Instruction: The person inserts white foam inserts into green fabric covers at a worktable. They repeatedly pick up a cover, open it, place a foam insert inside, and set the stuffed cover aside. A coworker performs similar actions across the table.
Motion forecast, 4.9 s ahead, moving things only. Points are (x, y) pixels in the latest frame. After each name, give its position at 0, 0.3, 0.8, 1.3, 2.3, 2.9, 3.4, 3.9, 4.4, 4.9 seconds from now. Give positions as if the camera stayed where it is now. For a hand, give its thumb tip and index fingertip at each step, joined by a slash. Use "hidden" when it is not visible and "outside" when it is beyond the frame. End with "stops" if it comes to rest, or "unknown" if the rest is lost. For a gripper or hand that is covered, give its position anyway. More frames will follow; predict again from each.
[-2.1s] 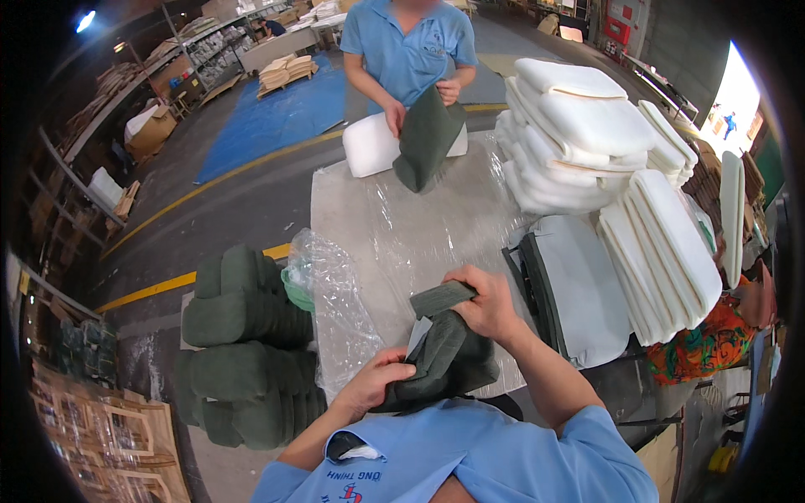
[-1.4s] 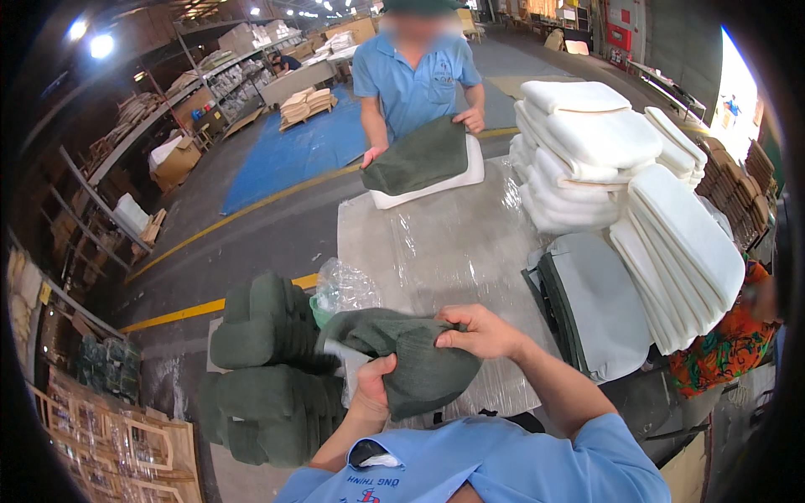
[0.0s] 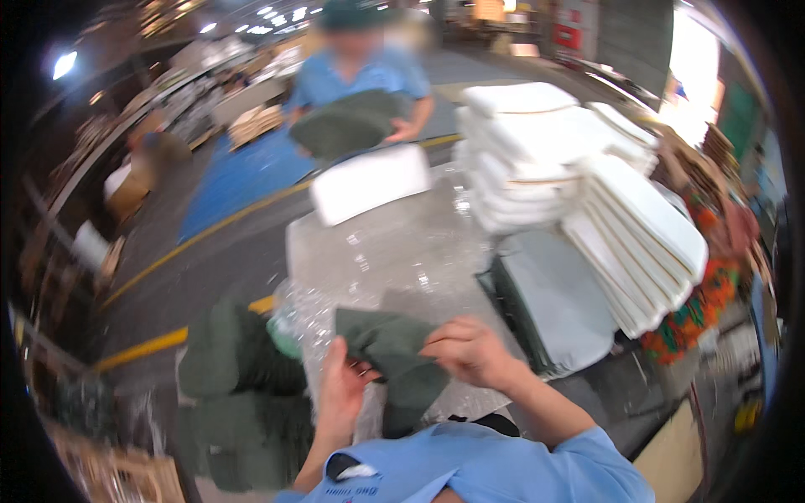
dark green fabric cover: (396, 365) (386, 374) (392, 370) (379, 369) (429, 386) (440, 385) (457, 391) (478, 412) (531, 427) hidden
left hand: (336, 341)/(353, 341) (343, 372)/(341, 354) (348, 339)/(363, 337) (320, 340)/(340, 340) (418, 377)/(423, 364) (411, 383)/(408, 369) (432, 383)/(434, 372) (457, 402)/(450, 383) (453, 436)/(455, 422) (469, 461)/(474, 442)
right hand: (438, 361)/(428, 354) (411, 361)/(412, 350) (421, 373)/(421, 361) (425, 357)/(427, 347) (429, 374)/(430, 353) (466, 369)/(475, 360) (483, 401)/(486, 335) (510, 391)/(506, 379) (587, 390)/(582, 380) (561, 459)/(556, 460)

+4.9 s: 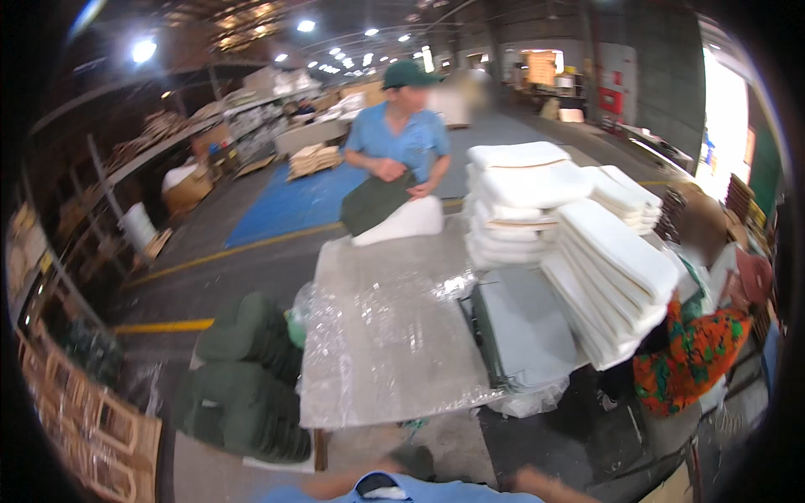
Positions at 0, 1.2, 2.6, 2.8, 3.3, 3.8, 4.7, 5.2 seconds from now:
dark green fabric cover: hidden (494, 434) (434, 417) (429, 420) (456, 447) (471, 445) (455, 431) (458, 448)
left hand: (415, 451)/(427, 438) (467, 444)/(466, 420) (389, 407)/(394, 399) (375, 408)/(379, 397) (451, 426)/(463, 402) (469, 428)/(465, 430) (429, 423)/(442, 421) (444, 453)/(463, 437)
right hand: (506, 485)/(501, 485) (548, 368)/(541, 372) (474, 376)/(482, 350) (470, 374)/(473, 369) (468, 404)/(477, 403) (494, 400)/(504, 396) (467, 453)/(473, 444) (484, 449)/(490, 439)

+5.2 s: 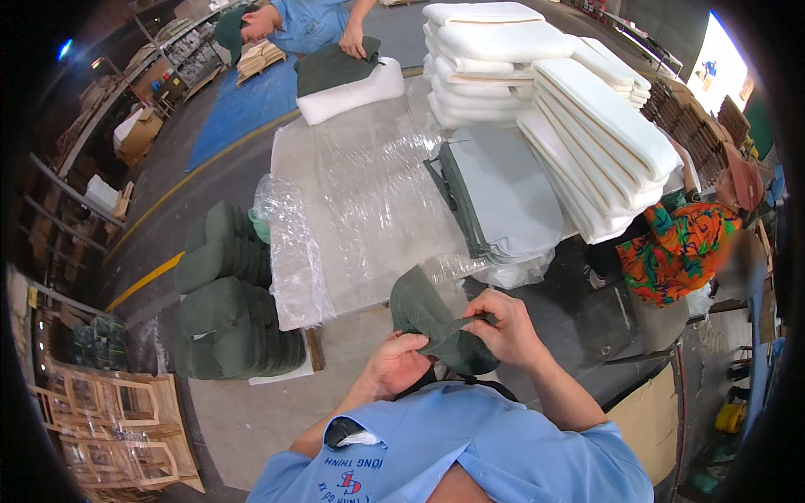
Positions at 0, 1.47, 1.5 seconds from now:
dark green fabric cover: (436, 327) (333, 197) (333, 197)
left hand: (419, 337)/(439, 314) (299, 433)/(333, 440) (285, 423)/(323, 429)
right hand: (466, 327)/(470, 315) (405, 198)/(400, 188) (388, 213)/(382, 206)

